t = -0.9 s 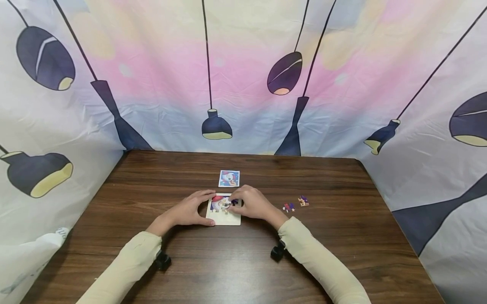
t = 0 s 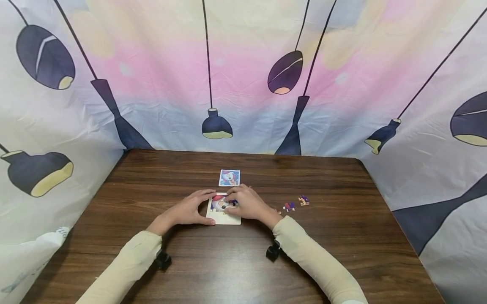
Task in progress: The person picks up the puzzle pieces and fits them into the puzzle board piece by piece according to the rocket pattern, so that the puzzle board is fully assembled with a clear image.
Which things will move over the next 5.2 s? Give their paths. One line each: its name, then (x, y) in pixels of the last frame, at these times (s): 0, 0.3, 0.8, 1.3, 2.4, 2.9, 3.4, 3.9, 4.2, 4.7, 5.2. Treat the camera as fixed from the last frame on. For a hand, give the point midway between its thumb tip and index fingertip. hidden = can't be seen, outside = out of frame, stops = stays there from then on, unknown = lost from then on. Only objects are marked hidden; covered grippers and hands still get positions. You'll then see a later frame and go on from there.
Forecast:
red and purple puzzle piece: (289, 207) (289, 207) (289, 207) (289, 207) (289, 207) (289, 207) (289, 206) (288, 201) (280, 199) (266, 199) (251, 200)
right hand: (218, 207) (218, 208) (218, 208) (224, 203) (280, 199) (287, 205) (286, 206) (285, 201) (278, 200) (264, 200) (248, 201)

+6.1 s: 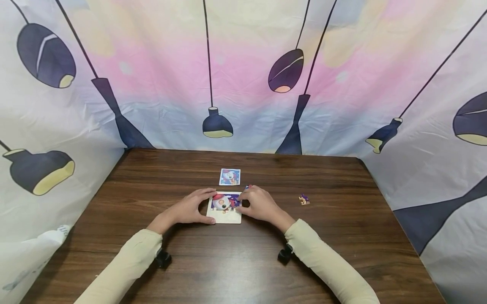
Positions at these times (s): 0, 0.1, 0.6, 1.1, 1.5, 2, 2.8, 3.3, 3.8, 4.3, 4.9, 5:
right hand: (230, 206) (229, 207) (229, 207) (228, 206) (226, 206) (227, 206) (247, 194) stops

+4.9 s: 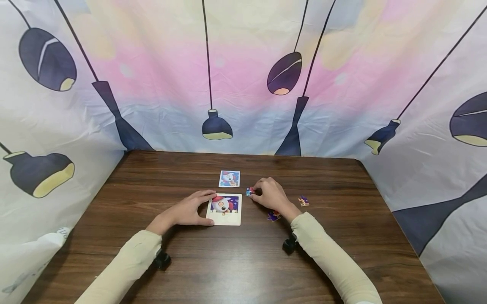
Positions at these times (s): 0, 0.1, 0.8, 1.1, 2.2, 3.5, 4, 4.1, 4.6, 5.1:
blue and red puzzle piece: (250, 193) (251, 192) (236, 196) (227, 202) (215, 211) (213, 216) stops
right hand: (245, 194) (245, 194) (232, 198) (223, 203) (210, 208) (208, 213) (208, 212) (211, 209) (241, 200) (263, 207)

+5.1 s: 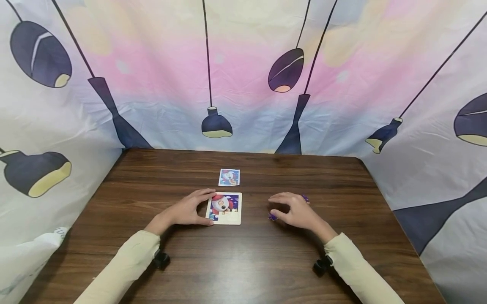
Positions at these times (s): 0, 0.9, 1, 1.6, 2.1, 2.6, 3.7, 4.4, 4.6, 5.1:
purple and orange puzzle piece: (272, 217) (274, 215) (275, 215) (272, 213) (258, 208) (240, 209) (225, 215) stops
right hand: (264, 206) (269, 215) (270, 216) (269, 214) (253, 208) (235, 210) (219, 217) (219, 217) (219, 217) (227, 208)

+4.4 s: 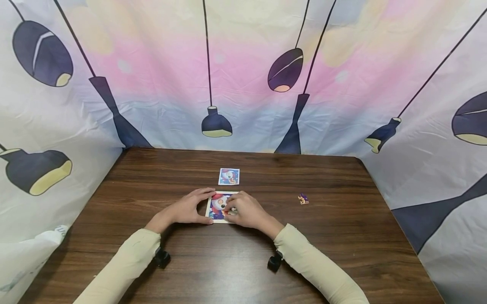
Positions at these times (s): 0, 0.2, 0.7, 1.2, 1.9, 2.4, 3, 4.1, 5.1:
purple and yellow puzzle piece: (304, 199) (304, 199) (304, 199) (304, 199) (304, 199) (303, 199) (303, 199) (274, 198) (239, 211)
right hand: (218, 216) (218, 216) (226, 207) (259, 197) (295, 195) (298, 198) (299, 199) (269, 200) (233, 212)

